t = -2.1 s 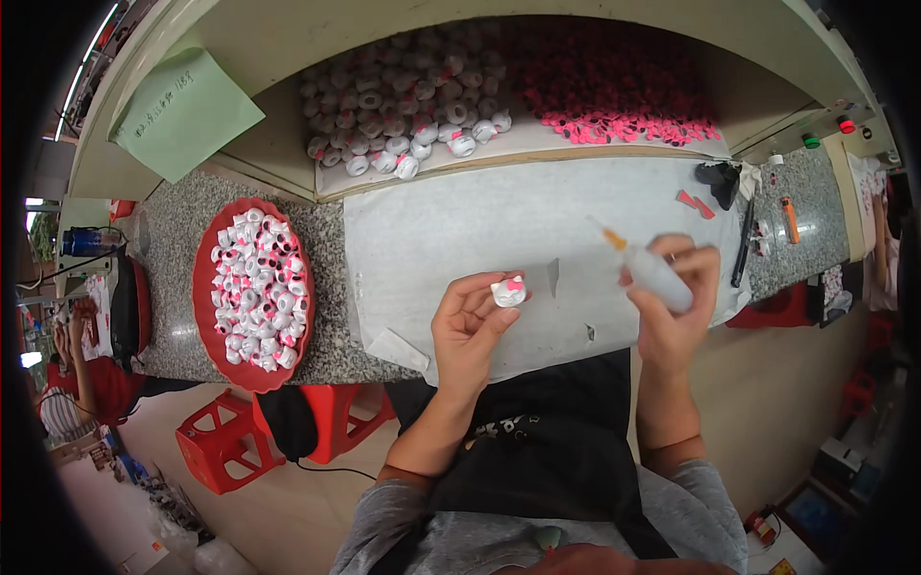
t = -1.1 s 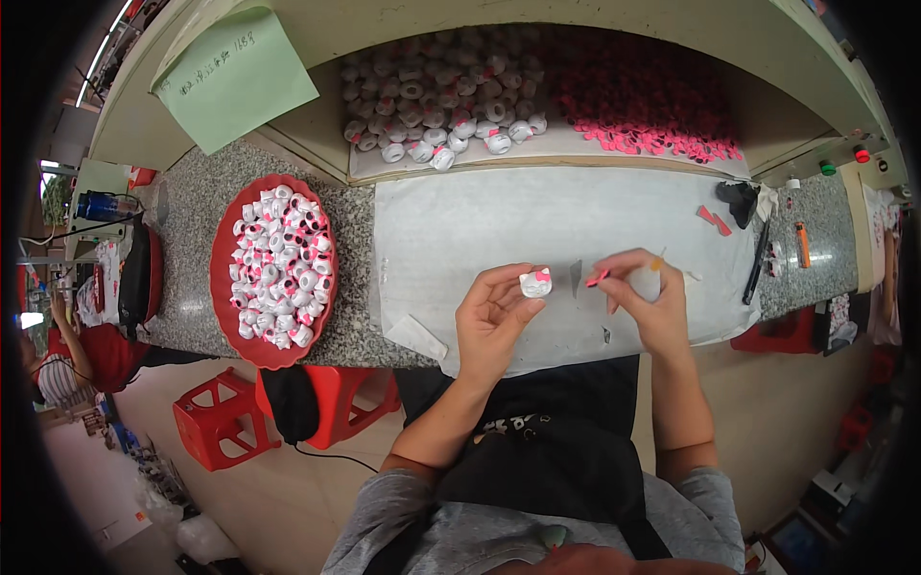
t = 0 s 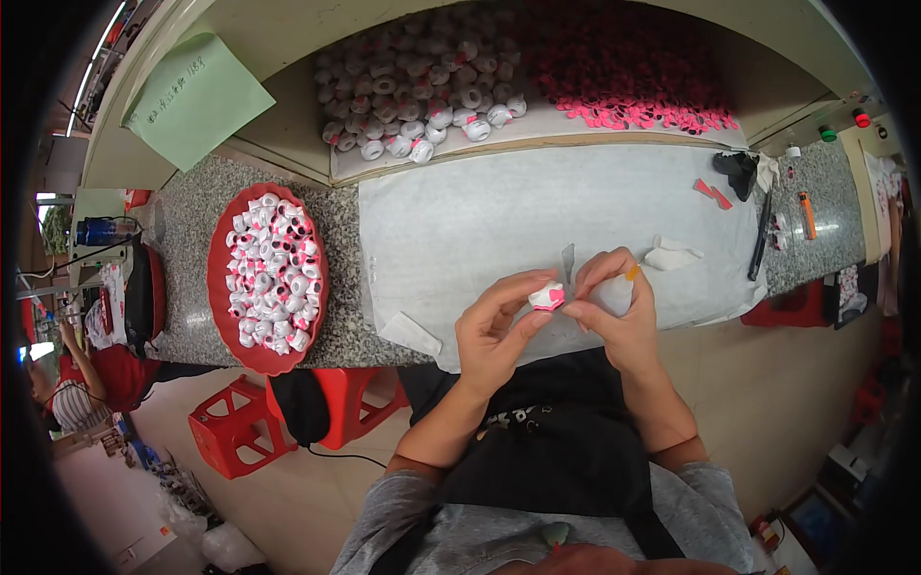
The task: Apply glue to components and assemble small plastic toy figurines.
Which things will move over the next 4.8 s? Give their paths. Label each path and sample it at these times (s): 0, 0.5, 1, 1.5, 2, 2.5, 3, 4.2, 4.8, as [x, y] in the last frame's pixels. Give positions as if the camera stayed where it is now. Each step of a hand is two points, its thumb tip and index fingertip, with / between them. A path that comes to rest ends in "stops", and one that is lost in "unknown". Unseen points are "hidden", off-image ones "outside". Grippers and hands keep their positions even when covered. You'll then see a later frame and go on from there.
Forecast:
glue bottle with orange nozzle: [614, 293] [603, 307] [605, 308] [603, 304] [599, 300] [620, 273] [628, 285] [626, 371] [629, 372]
white cat figurine head: [547, 298] [558, 311] [560, 315] [557, 307] [553, 307] [462, 244] [463, 235] stops
white cat figurine head: [517, 105] [517, 105] [517, 105] [517, 105] [517, 105] [517, 105] [512, 108] [543, 304] [544, 305]
left hand: [549, 318]/[543, 283] [550, 326]/[550, 301] [553, 333]/[552, 308] [549, 324]/[553, 293] [547, 319]/[546, 289] [481, 238]/[484, 202] [516, 127]/[523, 104] [550, 326]/[529, 286] [550, 326]/[532, 285]
right hand: [566, 307]/[582, 278] [560, 328]/[557, 294] [561, 332]/[558, 299] [563, 324]/[557, 291] [562, 320]/[553, 292] [589, 283]/[594, 227] [621, 299]/[627, 259] [591, 404]/[643, 366] [596, 397]/[650, 366]

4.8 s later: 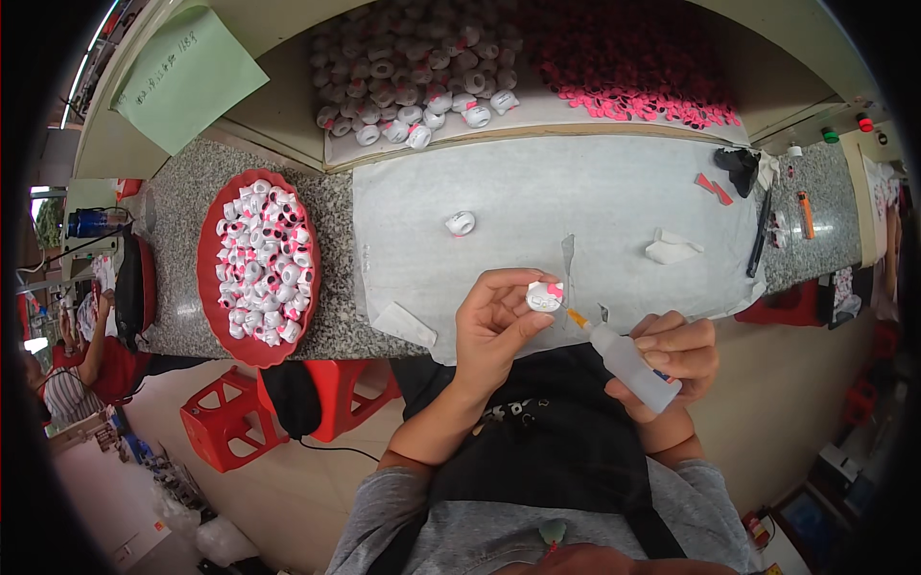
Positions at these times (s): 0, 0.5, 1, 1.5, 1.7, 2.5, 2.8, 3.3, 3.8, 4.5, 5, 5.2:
glue bottle with orange nozzle: [632, 367] [629, 373] [624, 368] [637, 349] [651, 211] [592, 103] [631, 133] [610, 292] [605, 296] [597, 306] stops
white cat figurine head: [544, 296] [545, 296] [552, 299] [540, 287] [481, 266] [496, 271] [500, 274] [540, 285] [540, 296] [551, 313] stops
tiny pink toy sunglasses: hidden hidden hidden hidden hidden hidden [582, 132] [548, 306] [540, 305] [552, 322] [551, 316] [551, 314]
left hand: [550, 318]/[531, 275] [552, 318]/[534, 276] [557, 322]/[548, 284] [543, 308]/[531, 273] [498, 288]/[472, 254] [505, 289]/[481, 251] [510, 293]/[486, 255] [536, 300]/[528, 273] [541, 316]/[535, 286] [544, 328]/[543, 301] unknown
right hand: [597, 392]/[654, 361] [587, 397]/[649, 367] [591, 399]/[646, 362] [607, 369]/[659, 337] [629, 219]/[653, 198] [586, 110]/[590, 94] [595, 146]/[598, 138] [564, 309]/[570, 298] [556, 308]/[568, 290] [553, 331]/[549, 295] stops

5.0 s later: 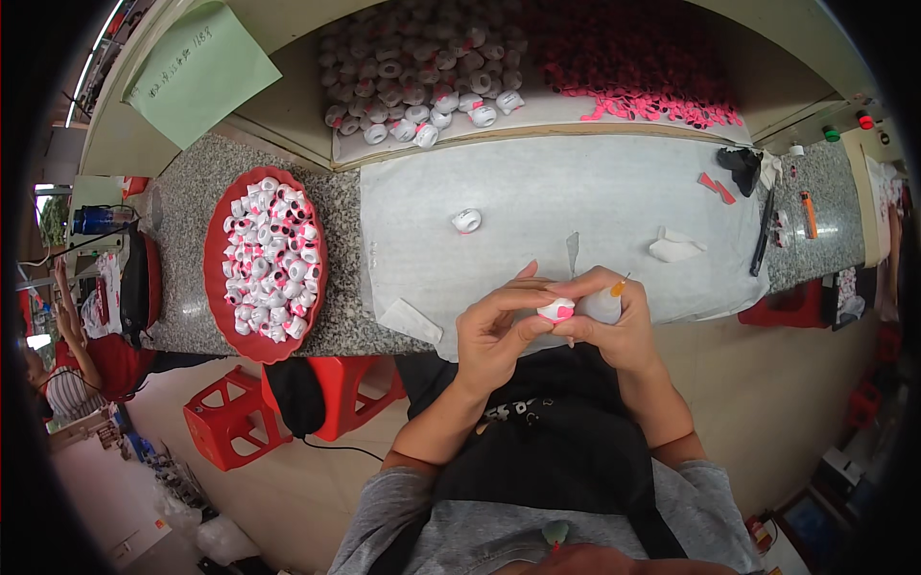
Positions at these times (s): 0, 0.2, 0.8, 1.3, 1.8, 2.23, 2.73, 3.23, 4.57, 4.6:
glue bottle with orange nozzle: [602, 303] [601, 303] [602, 295] [590, 288] [623, 278] [638, 271] [636, 276] [661, 342] [636, 355] [636, 354]
white cat figurine head: [555, 309] [555, 307] [556, 293] [507, 279] [486, 262] [469, 249] [451, 235] stops
white cat figurine head: [509, 102] [509, 102] [509, 102] [509, 102] [511, 135] [512, 166] [530, 257] [543, 287] stops
right hand: [558, 326]/[554, 292] [558, 325]/[555, 290] [563, 312]/[557, 280] [557, 309]/[546, 271] [596, 291]/[595, 242] [633, 287]/[634, 244] [635, 295]/[635, 251] [640, 364]/[679, 321] [602, 385]/[655, 347] [602, 385]/[655, 347]

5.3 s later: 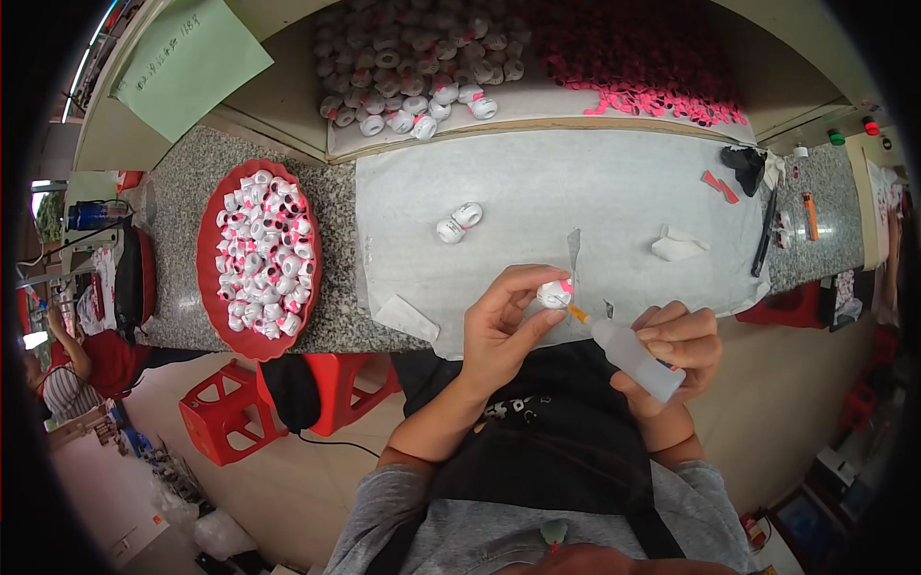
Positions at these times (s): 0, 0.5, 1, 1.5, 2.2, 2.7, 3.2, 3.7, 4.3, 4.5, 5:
glue bottle with orange nozzle: [636, 358] [639, 350] [628, 123] [650, 200] [624, 291] [618, 295] [607, 297] [609, 296] [608, 292] stops
white cat figurine head: [555, 293] [550, 286] [490, 263] [522, 265] [557, 286] [555, 290] [563, 302] [563, 300] [562, 291] stops
tiny pink toy sunglasses: hidden hidden hidden [601, 191] [559, 298] [553, 298] [563, 312] [563, 307] [564, 301] stops
left hand: [557, 315]/[554, 273] [554, 307]/[549, 268] [499, 284]/[480, 246] [526, 286]/[511, 243] [547, 299]/[552, 272] [557, 312]/[555, 278] [553, 319]/[556, 290] [554, 317]/[557, 291] [553, 310]/[553, 277] stops
right hand: [601, 386]/[655, 351] [609, 374]/[661, 339] [620, 136]/[623, 111] [616, 195]/[620, 191] [578, 301]/[586, 291] [571, 305]/[586, 284] [563, 321]/[565, 288] [565, 315]/[565, 284] [570, 308]/[564, 277] stops

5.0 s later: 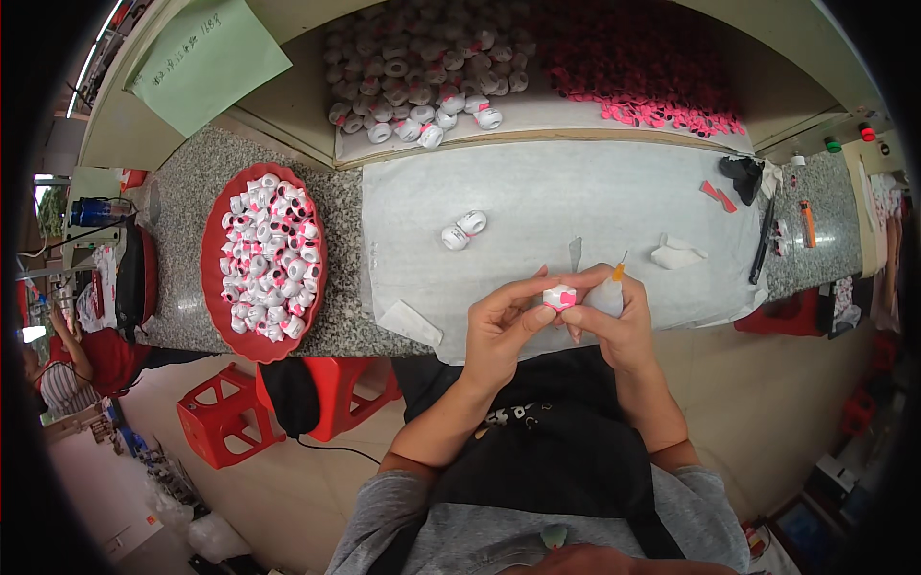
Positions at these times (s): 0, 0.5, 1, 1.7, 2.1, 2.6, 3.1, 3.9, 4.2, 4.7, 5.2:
glue bottle with orange nozzle: [604, 296] [600, 293] [603, 291] [632, 293] [646, 280] [674, 327] [632, 363] [635, 365] [634, 367] [628, 369] [668, 263]
white cat figurine head: [558, 298] [551, 287] [540, 286] hidden hidden [423, 223] stops
white cat figurine head: [488, 116] [488, 116] [488, 116] [489, 115] [513, 157] [540, 286] [545, 294] [550, 296] [552, 296] [552, 297] [513, 275]
left hand: [550, 312]/[553, 281] [542, 300]/[546, 269] [533, 296]/[531, 266] [489, 134]/[502, 118] [510, 171]/[518, 151] [537, 302]/[531, 267] [542, 314]/[534, 270] [544, 314]/[538, 272] [549, 316]/[543, 274] [552, 319]/[549, 279] [513, 291]/[501, 255]
right hand: [569, 311]/[563, 281] [567, 301]/[558, 276] [571, 303]/[560, 270] [601, 302]/[594, 269] [639, 294]/[644, 266] [652, 353]/[688, 305] [594, 394]/[650, 353] [599, 392]/[654, 356] [589, 392]/[650, 357] [590, 393]/[644, 358] [643, 267]/[676, 244]

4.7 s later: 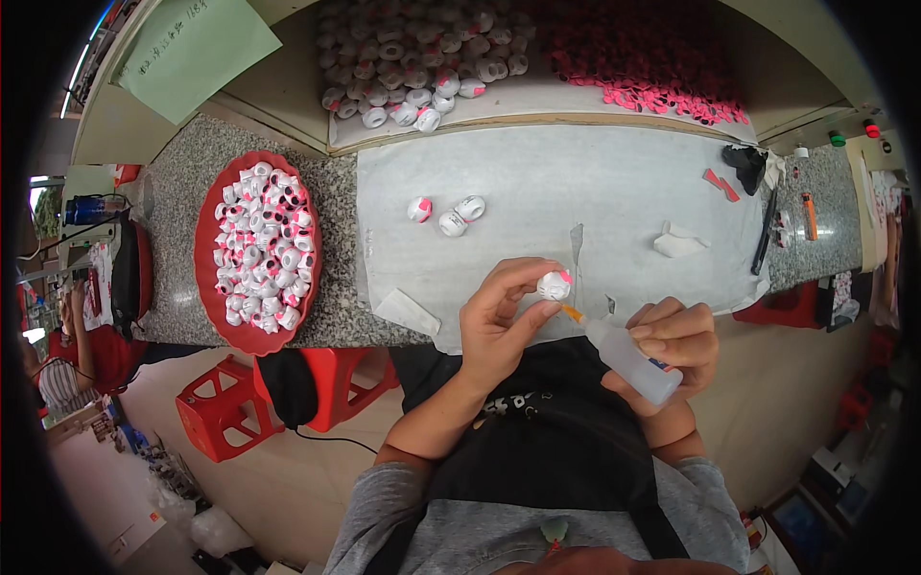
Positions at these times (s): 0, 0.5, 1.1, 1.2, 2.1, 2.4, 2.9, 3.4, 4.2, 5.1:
glue bottle with orange nozzle: [633, 361] [673, 251] [608, 103] [607, 99] [615, 251] [648, 276] [625, 287] [609, 292] stops
white cat figurine head: [554, 285] [513, 262] [512, 262] [515, 263] [546, 267] [547, 270] [559, 285] [562, 294] [565, 304] [562, 296]
tiny pink toy sunglasses: hidden hidden hidden hidden [564, 254] [583, 287] [561, 294] [557, 304] [564, 316] [561, 307]
left hand: [554, 307]/[550, 266] [513, 279]/[501, 241] [510, 281]/[499, 241] unknown
right hand: [593, 385]/[649, 350] [648, 256]/[682, 232] [612, 112]/[613, 90] [610, 110]/[610, 88] [578, 254]/[579, 250] [601, 283]/[609, 277] [580, 297]/[587, 287] [566, 314]/[563, 269] [565, 327]/[560, 290] [567, 315]/[558, 279]

